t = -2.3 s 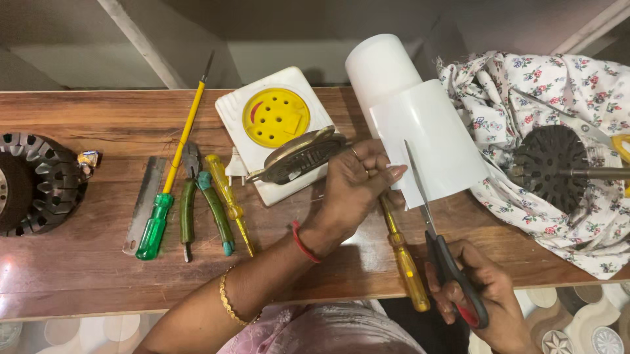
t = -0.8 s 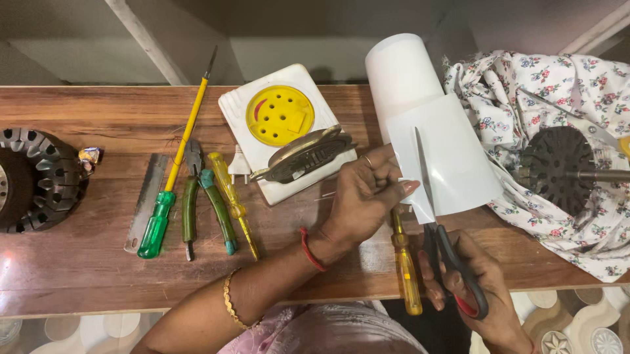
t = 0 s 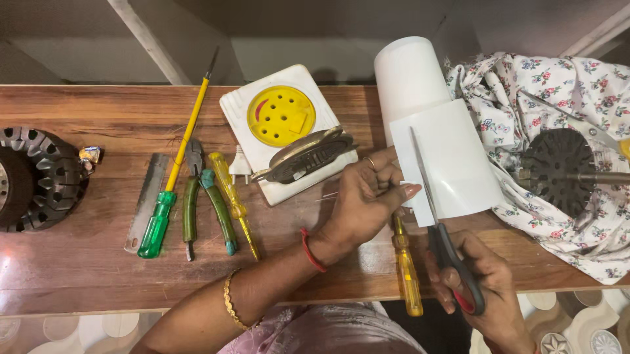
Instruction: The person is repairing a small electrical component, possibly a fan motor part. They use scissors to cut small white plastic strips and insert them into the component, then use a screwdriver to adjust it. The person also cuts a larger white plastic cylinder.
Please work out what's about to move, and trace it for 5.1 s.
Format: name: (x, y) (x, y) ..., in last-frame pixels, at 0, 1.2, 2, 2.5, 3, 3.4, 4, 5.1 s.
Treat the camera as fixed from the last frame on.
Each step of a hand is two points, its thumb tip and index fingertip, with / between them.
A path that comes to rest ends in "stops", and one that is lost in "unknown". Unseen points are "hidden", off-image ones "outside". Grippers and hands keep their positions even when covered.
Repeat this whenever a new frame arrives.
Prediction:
black and red handled scissors: (438, 229) (437, 221) (433, 211) (431, 209) (427, 231) (421, 233) (438, 221) (438, 221)
roll of white plastic sheet: (433, 130) (447, 139) (448, 140) (448, 140) (442, 129) (442, 129) (442, 129) (437, 118)
narrow white plastic strip: hidden (414, 181) (415, 181) (414, 182) (403, 159) (404, 160) (427, 174) (470, 139)
left hand: (414, 189)/(416, 151) (419, 197)/(422, 160) (417, 197)/(418, 162) (417, 197)/(418, 160) (407, 173)/(393, 175) (405, 171)/(408, 154) (416, 197)/(426, 177) (418, 147)/(380, 110)
right hand: (447, 271)/(436, 253) (439, 261)/(435, 247) (436, 248)/(431, 244) (433, 244)/(427, 251) (431, 257)/(434, 255) (434, 256)/(439, 230) (424, 179)/(433, 159) (472, 143)/(482, 146)

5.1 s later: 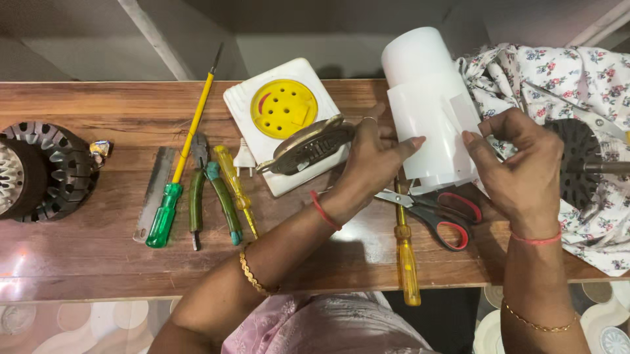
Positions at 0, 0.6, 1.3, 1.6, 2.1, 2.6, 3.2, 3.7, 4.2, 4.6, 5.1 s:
roll of white plastic sheet: (431, 110) (417, 102) (423, 97) (421, 97) (426, 110) (435, 115) (431, 117) (432, 117) (433, 115) (435, 115) (445, 119)
narrow white plastic strip: (470, 133) (443, 149) (419, 146) (414, 147) (419, 145) (422, 153) (420, 153) (419, 155) (422, 154) (420, 154) (420, 148)
left hand: (418, 141)/(380, 106) (424, 156)/(423, 140) (424, 169)/(425, 140) (420, 165)/(421, 141) (425, 164)/(424, 141) (425, 171)/(426, 148) (431, 177)/(425, 146) (428, 179)/(423, 149) (429, 177)/(425, 154) (429, 177)/(425, 153) (430, 170)/(423, 149)
right hand: (471, 136)/(481, 140) (451, 153)/(462, 140) (431, 141)/(436, 132) (424, 144)/(429, 135) (423, 102)/(421, 73) (412, 116)/(419, 103) (409, 115)/(422, 100) (409, 117)/(422, 103) (410, 116)/(421, 106) (410, 113)/(423, 104) (462, 251)/(464, 221)

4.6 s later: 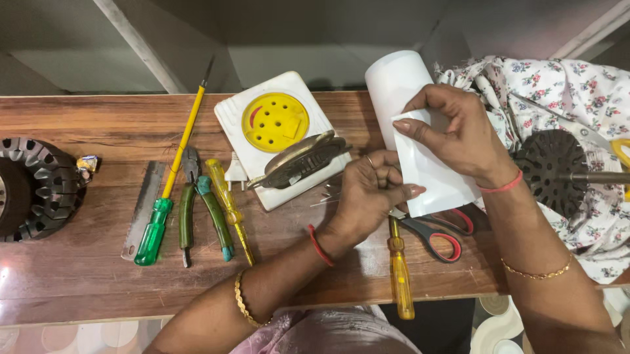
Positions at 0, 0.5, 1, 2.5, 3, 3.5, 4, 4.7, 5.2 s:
black and red handled scissors: (420, 226) (420, 226) (427, 239) (483, 283) (455, 262) (456, 261) (450, 262) (447, 261) (443, 251)
left hand: (418, 190)/(413, 165) (418, 183)/(411, 162) (416, 183)/(413, 155) (421, 182)/(413, 155) (419, 184)/(411, 155) (417, 185)/(412, 156) (413, 187)/(400, 145) (413, 186)/(396, 136) (414, 188)/(402, 136)
right hand: (397, 127)/(409, 118) (452, 262)/(453, 232) (448, 265)/(453, 243) (547, 312)/(486, 301) (481, 316)/(460, 287) (492, 321)/(464, 297) (468, 313)/(454, 290) (457, 309)/(452, 289) (452, 297)/(445, 277)

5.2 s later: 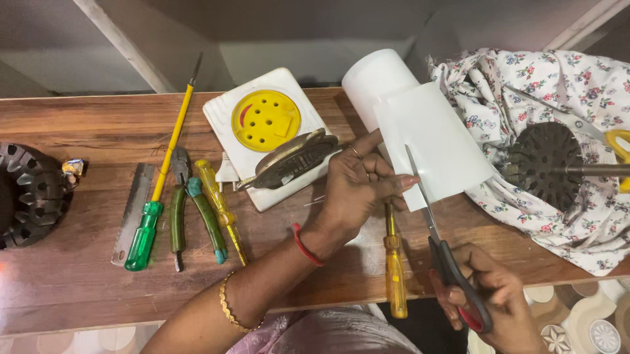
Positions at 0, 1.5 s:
black and red handled scissors: (438, 244) (433, 225)
roll of white plastic sheet: (413, 126) (429, 135)
narrow white plastic strip: (399, 156) (406, 170)
left hand: (408, 182)/(395, 129) (416, 194)/(389, 132)
right hand: (448, 289)/(441, 270) (442, 269)/(428, 259)

